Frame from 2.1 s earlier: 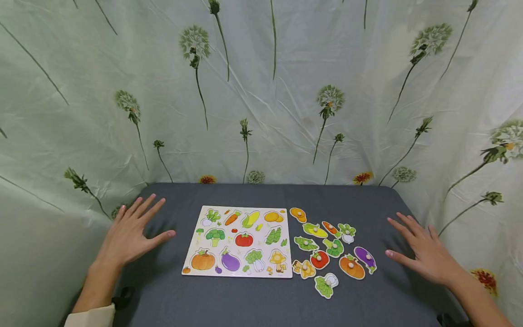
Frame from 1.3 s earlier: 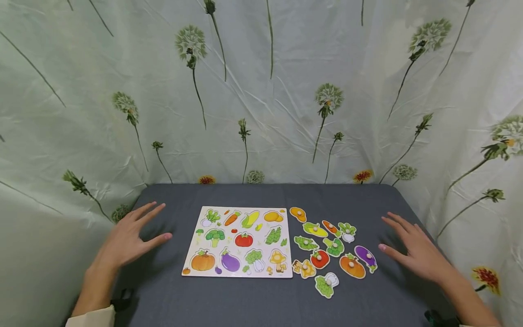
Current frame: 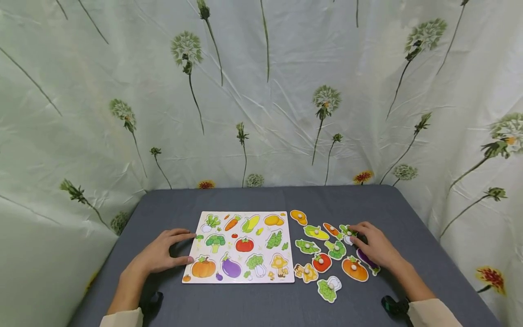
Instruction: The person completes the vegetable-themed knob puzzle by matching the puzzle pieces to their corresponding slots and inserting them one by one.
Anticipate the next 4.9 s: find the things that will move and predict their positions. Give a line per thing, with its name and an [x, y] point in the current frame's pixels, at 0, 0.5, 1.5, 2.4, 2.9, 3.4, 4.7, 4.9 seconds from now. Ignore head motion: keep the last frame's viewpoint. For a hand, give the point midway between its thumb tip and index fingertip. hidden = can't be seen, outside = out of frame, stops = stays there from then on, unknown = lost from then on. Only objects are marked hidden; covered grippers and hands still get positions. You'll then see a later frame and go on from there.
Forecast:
white radish puzzle piece: [347, 234] [347, 234] [331, 221] [288, 214] [268, 215] [247, 215] [211, 221] [208, 221]
right hand: [348, 236] [348, 237] [332, 224] [287, 218] [266, 217] [245, 218] [208, 223] [205, 223]

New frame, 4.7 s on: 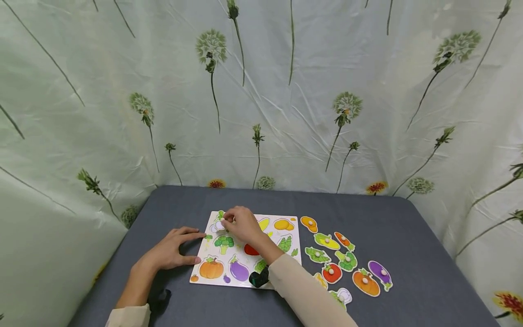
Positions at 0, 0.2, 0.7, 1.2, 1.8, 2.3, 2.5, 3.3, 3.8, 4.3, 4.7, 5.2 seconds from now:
right hand: [219, 223] [215, 223] [215, 225] [217, 221] [243, 217] [276, 219] [292, 218] [336, 229] [343, 240] [343, 242] [344, 239] [344, 234]

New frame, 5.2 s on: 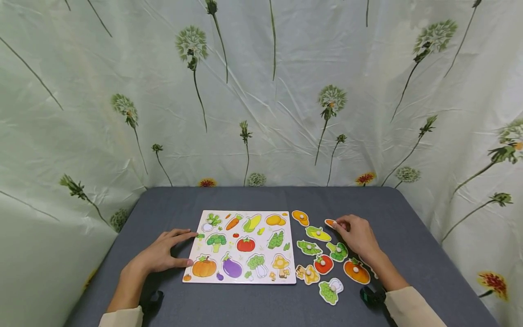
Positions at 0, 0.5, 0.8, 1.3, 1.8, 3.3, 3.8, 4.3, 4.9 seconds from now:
orange carrot puzzle piece: [335, 225] [328, 218] [319, 214] [306, 209] [291, 205] [242, 215] [234, 221] stops
right hand: [334, 227] [326, 220] [315, 216] [300, 211] [285, 206] [238, 218] [231, 222] [227, 225] [228, 225]

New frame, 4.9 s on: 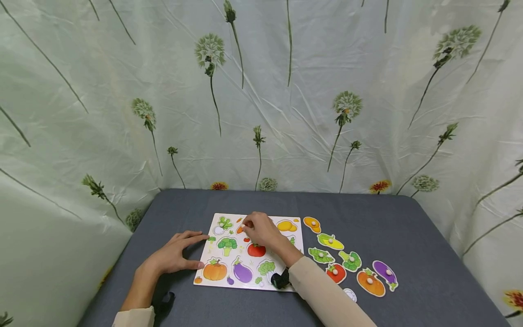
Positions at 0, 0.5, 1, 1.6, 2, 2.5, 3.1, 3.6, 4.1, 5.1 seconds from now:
yellow-green corn puzzle piece: [331, 242] [331, 242] [331, 242] [331, 242] [331, 242] [331, 242] [331, 242] [331, 241] [333, 235] [305, 223]
right hand: [239, 228] [252, 223] [270, 222] [298, 221] [312, 227] [323, 235] [327, 242] [329, 243] [328, 236] [302, 225]

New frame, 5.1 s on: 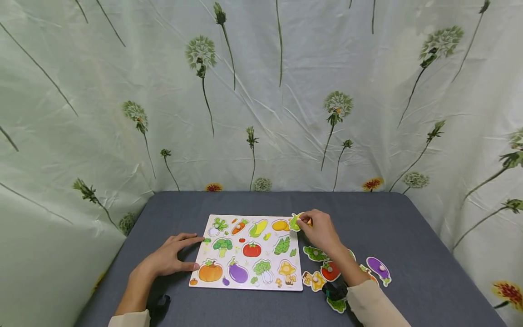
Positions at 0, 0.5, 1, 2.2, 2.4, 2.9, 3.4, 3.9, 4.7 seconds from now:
yellow-green corn puzzle piece: [298, 222] [283, 221] [273, 221] [258, 228] stops
right hand: [296, 224] [280, 222] [270, 222] [255, 228] [254, 229] [254, 230] [255, 229] [262, 227] [297, 223]

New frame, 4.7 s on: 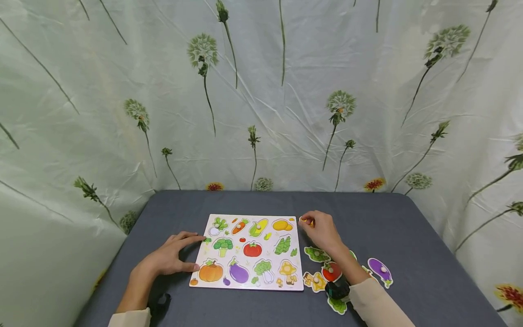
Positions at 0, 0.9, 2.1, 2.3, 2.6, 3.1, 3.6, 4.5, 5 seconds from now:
golden potato puzzle piece: [308, 223] [309, 223] [309, 221] [307, 219] [303, 217] [296, 216] [289, 219] [282, 224] [282, 224]
right hand: [298, 223] [308, 221] [308, 223] [306, 222] [301, 220] [294, 220] [286, 221] [279, 225] [279, 226]

